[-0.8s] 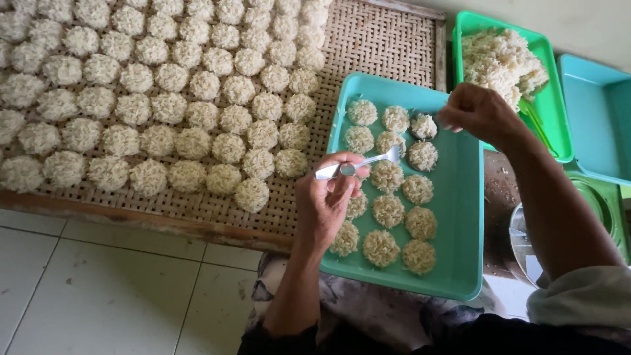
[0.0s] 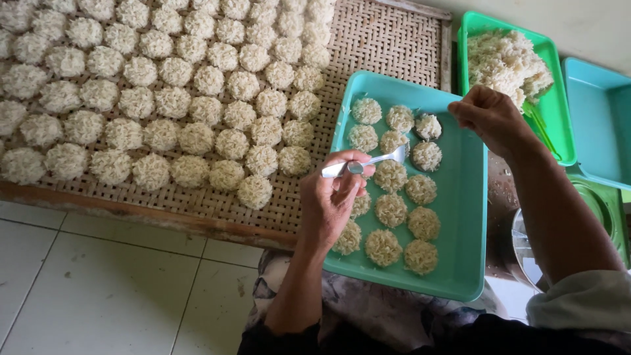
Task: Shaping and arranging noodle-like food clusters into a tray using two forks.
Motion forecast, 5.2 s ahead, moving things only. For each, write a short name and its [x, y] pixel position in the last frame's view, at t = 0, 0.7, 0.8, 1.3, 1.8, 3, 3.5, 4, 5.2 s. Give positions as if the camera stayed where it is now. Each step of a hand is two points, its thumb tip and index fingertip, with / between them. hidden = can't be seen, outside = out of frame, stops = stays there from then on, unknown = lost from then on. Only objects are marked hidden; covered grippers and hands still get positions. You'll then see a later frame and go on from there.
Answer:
silver metal fork: [367, 162] [372, 162] [374, 160] [442, 138] [424, 125] [437, 118] [437, 119] [437, 125] [434, 116]
silver metal fork: [354, 170] [361, 168] [361, 164] [480, 150] [531, 136] [496, 134] [504, 142] [507, 139] [508, 135]
left hand: [362, 172]/[364, 160] [363, 164]/[372, 162] [365, 162]/[374, 159] [447, 142]/[451, 137] [424, 123]/[426, 118] [435, 117]/[437, 115] [435, 118]/[438, 117] [434, 123]/[435, 123] [430, 115]/[431, 114]
right hand: [454, 110]/[464, 115] [440, 119]/[441, 114] [445, 118]/[440, 110] [471, 151]/[475, 141] [549, 126]/[552, 125] [501, 137]/[498, 133] [511, 140]/[509, 138] [507, 141]/[504, 138] [507, 144]/[503, 141]

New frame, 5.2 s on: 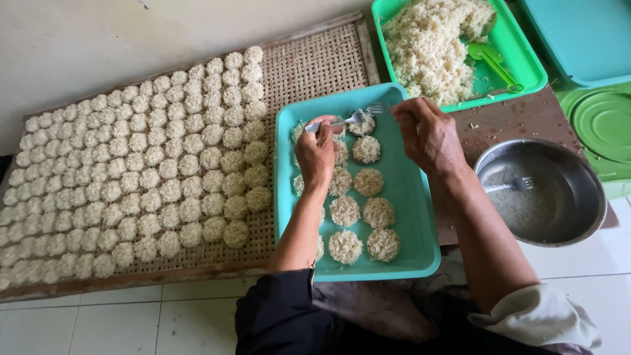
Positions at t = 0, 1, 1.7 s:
silver metal fork: [335, 123] [337, 123] [307, 130]
silver metal fork: [396, 108] [388, 117] [379, 105]
left hand: [327, 125]/[335, 122] [329, 124]/[336, 122] [298, 132]/[306, 127]

